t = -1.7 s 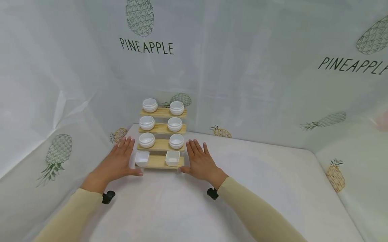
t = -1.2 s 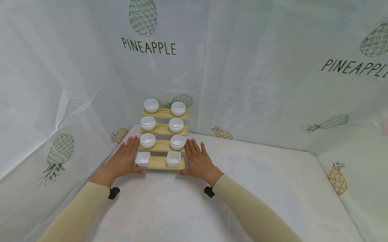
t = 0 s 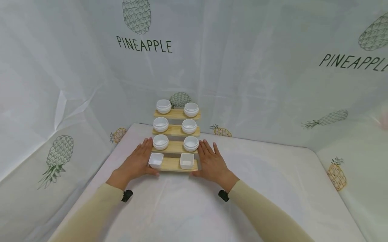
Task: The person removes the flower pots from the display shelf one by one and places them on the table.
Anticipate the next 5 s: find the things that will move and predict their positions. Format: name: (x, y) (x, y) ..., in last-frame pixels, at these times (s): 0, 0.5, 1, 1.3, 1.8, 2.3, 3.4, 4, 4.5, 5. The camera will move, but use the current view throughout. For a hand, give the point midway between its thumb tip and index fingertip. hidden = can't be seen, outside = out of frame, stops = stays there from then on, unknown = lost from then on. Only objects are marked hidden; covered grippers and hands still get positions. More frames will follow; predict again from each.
wooden tiered display shelf: (178, 139) (190, 141) (198, 141) (200, 142) (204, 142) stops
square white flower pot: (189, 161) (201, 163) (209, 164) (211, 164) (215, 165) stops
square white flower pot: (158, 160) (170, 161) (177, 161) (180, 162) (183, 162) stops
round white flower pot: (193, 143) (205, 146) (213, 147) (215, 147) (220, 148) stops
round white flower pot: (163, 142) (174, 143) (182, 143) (185, 143) (189, 144) stops
round white flower pot: (191, 126) (203, 128) (212, 129) (214, 129) (219, 130) stops

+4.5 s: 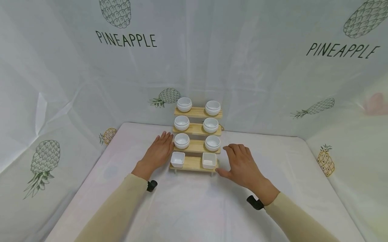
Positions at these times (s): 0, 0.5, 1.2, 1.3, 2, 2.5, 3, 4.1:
square white flower pot: (209, 161) (209, 160) (211, 163) (213, 163) (204, 172) (207, 179) (214, 180) (194, 180)
right hand: (222, 161) (212, 162) (216, 165) (217, 166) (208, 176) (211, 182) (219, 184) (198, 184)

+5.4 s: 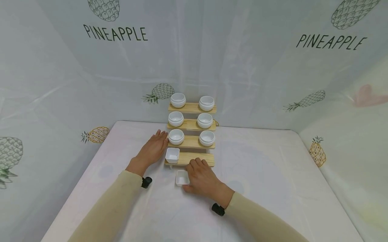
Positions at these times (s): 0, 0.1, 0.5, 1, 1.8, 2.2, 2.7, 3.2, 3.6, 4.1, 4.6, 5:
square white flower pot: (182, 178) (181, 179) (175, 179) stops
square white flower pot: (172, 155) (172, 155) (172, 155) (172, 155) (172, 155) (173, 156) (178, 156) (191, 160) (194, 172) (191, 179) stops
right hand: (187, 181) (185, 182) (180, 182) (177, 183) (176, 158) (177, 157) (184, 158) (196, 162) (200, 174) (197, 182) stops

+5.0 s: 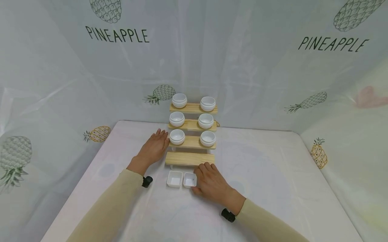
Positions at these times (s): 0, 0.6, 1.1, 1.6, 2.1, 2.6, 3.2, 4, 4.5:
round white flower pot: (207, 138) (207, 138) (207, 138) (207, 138) (207, 138) (207, 139) (208, 141) (209, 155) (205, 176)
right hand: (195, 183) (194, 184) (193, 183) (195, 172) (212, 142) (211, 141) (213, 144) (213, 158) (209, 180)

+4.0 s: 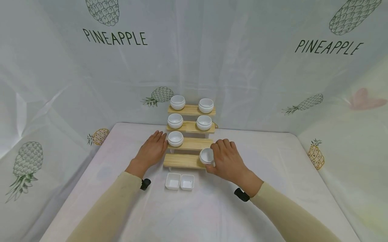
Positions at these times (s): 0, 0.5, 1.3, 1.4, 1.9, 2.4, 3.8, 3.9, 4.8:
round white flower pot: (207, 157) (204, 178) (203, 183) stops
round white flower pot: (175, 138) (175, 138) (175, 138) (175, 138) (175, 138) (175, 139) (185, 146) (187, 147) (211, 162)
right hand: (212, 160) (208, 182) (206, 186) (206, 186) (198, 158) (181, 142) (187, 148) (190, 149) (214, 165)

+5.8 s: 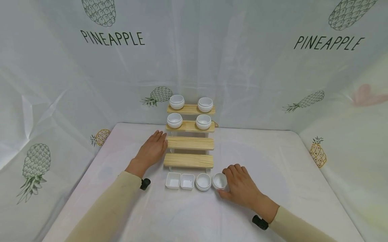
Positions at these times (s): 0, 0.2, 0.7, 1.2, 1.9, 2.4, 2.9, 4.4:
round white flower pot: (203, 122) (203, 122) (203, 122) (203, 122) (203, 122) (203, 122) (203, 122) (218, 145)
right hand: (223, 185) (223, 186) (223, 187) (223, 187) (220, 159) (207, 124) (205, 122) (221, 147)

